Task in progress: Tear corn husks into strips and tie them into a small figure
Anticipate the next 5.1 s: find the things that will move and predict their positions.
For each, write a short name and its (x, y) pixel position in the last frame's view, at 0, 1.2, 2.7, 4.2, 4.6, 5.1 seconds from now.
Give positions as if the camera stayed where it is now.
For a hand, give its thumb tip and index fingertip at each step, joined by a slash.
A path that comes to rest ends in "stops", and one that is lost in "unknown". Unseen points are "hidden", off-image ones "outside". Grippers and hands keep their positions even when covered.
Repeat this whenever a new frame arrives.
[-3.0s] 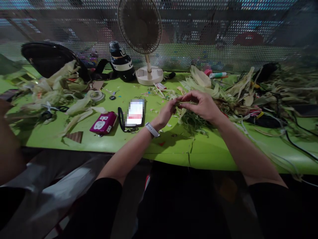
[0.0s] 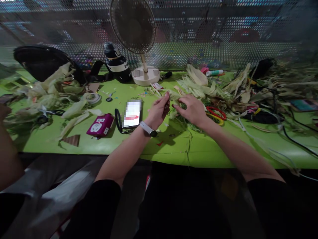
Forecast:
pale green knotted corn husk piece: (172, 101) (179, 99) (176, 89) (179, 97) (178, 100) (178, 101)
left hand: (171, 91)/(168, 101) (178, 95)/(178, 102) (175, 93)/(173, 97) (180, 99)/(177, 103) (180, 100)/(176, 104) (178, 97)/(174, 102)
right hand: (174, 103)/(177, 104) (181, 94)/(183, 97) (182, 97)/(182, 100) (182, 92)/(187, 98) (181, 95)/(186, 97) (181, 94)/(187, 98)

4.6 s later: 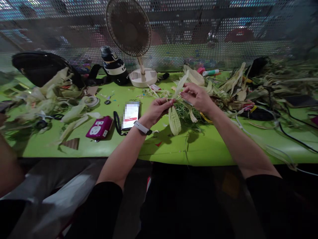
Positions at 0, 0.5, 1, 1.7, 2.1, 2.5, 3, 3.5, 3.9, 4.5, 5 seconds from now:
pale green knotted corn husk piece: (175, 100) (175, 102) (176, 101) (171, 102) (172, 102) (180, 105) (171, 99) (162, 97) (167, 97) (172, 98) (175, 101)
left hand: (177, 100)/(174, 104) (175, 97)/(171, 102) (178, 102)/(176, 103) (169, 95)/(168, 97) (175, 97)/(171, 105) (182, 110)/(179, 114) (175, 97)/(170, 107) (153, 81)/(159, 93) (161, 85)/(162, 96) (173, 100)/(169, 105) (175, 104)/(169, 100)
right hand: (178, 95)/(183, 97) (177, 95)/(184, 98) (177, 91)/(183, 95) (174, 104)/(176, 104) (183, 104)/(181, 106) (173, 63)/(177, 64) (160, 71)/(165, 72) (191, 91)/(200, 93) (177, 108)/(179, 110) (193, 87)/(189, 88) (179, 98)/(181, 102)

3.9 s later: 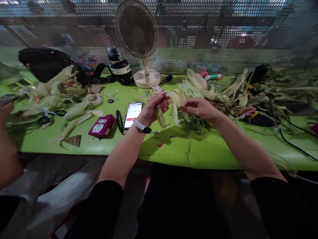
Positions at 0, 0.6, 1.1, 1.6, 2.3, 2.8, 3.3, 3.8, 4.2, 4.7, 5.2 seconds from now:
pale green knotted corn husk piece: (171, 99) (176, 100) (179, 103) (180, 105) (180, 106) (180, 106) (180, 109) stops
left hand: (166, 87)/(166, 98) (177, 102)/(172, 107) (179, 106)/(173, 101) (182, 107)/(176, 101) (183, 111)/(178, 104) (181, 109)/(180, 103) (183, 111)/(181, 106) (186, 113)/(182, 108) (184, 112)/(181, 107) (183, 110)/(177, 106) (181, 108)/(180, 106)
right hand: (180, 110)/(182, 112) (198, 90)/(194, 91) (183, 100)/(184, 104) (180, 102)/(184, 107) (180, 106)/(184, 109) (183, 106)/(185, 108) (183, 108)/(182, 111) (181, 109)/(181, 101) (182, 108)/(179, 102) (183, 107)/(183, 106) (183, 108)/(179, 101)

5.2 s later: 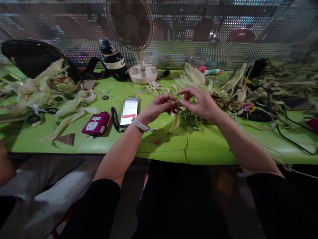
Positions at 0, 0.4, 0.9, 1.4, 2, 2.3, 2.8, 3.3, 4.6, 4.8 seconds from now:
pale green knotted corn husk piece: (178, 105) (178, 104) (176, 99) (180, 100) (181, 99) (182, 98) (176, 101) (178, 100) stops
left hand: (178, 105)/(177, 103) (177, 98)/(173, 101) (174, 94)/(171, 95) (177, 97)/(173, 101) (179, 98)/(172, 102) (180, 102)/(172, 104) (172, 100)/(173, 101) (178, 99)/(172, 106) (176, 94)/(173, 99) (176, 95)/(175, 103)
right hand: (180, 104)/(176, 97) (180, 97)/(180, 90) (171, 101)/(171, 103) (176, 97)/(174, 94) (177, 96)/(178, 99) (185, 87)/(184, 91) (170, 104)/(171, 99) (166, 117)/(171, 114) (187, 88)/(185, 94) (183, 91)/(183, 96)

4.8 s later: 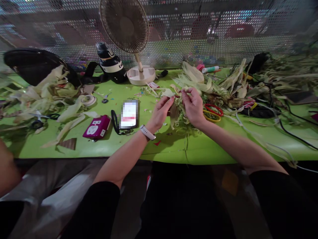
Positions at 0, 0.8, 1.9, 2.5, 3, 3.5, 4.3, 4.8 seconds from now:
pale green knotted corn husk piece: (176, 100) (178, 102) (178, 104) (182, 104) (183, 103) (178, 102) (174, 103) (174, 100)
left hand: (174, 95)/(173, 103) (181, 98)/(175, 107) (184, 107)/(177, 115) (178, 102)/(173, 108) (180, 105)/(179, 104) (179, 101)/(178, 108) (172, 95)/(171, 105) (172, 98)/(168, 106)
right hand: (181, 91)/(182, 95) (178, 92)/(180, 96) (174, 92)/(179, 101) (181, 88)/(184, 96) (181, 87)/(183, 96) (175, 96)/(174, 94) (178, 105)/(177, 104) (179, 101)/(178, 104)

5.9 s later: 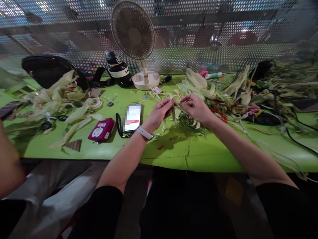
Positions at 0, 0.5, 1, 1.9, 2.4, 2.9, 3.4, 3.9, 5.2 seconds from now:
pale green knotted corn husk piece: (177, 103) (177, 104) (179, 106) (182, 111) (179, 112) (180, 109) (179, 108) (179, 106) (180, 105)
left hand: (176, 100)/(173, 108) (177, 100)/(172, 111) (178, 103)/(173, 110) (188, 120)/(181, 125) (177, 102)/(177, 104) (184, 109)/(180, 107) (179, 102)/(176, 107) (179, 102)/(175, 106) (179, 107)/(175, 107)
right hand: (176, 103)/(182, 103) (177, 107)/(180, 111) (178, 103)/(186, 108) (174, 105)/(186, 112) (177, 112)/(187, 110) (179, 104)/(185, 108) (177, 107)/(184, 110) (179, 105)/(185, 110) (183, 109)/(186, 111)

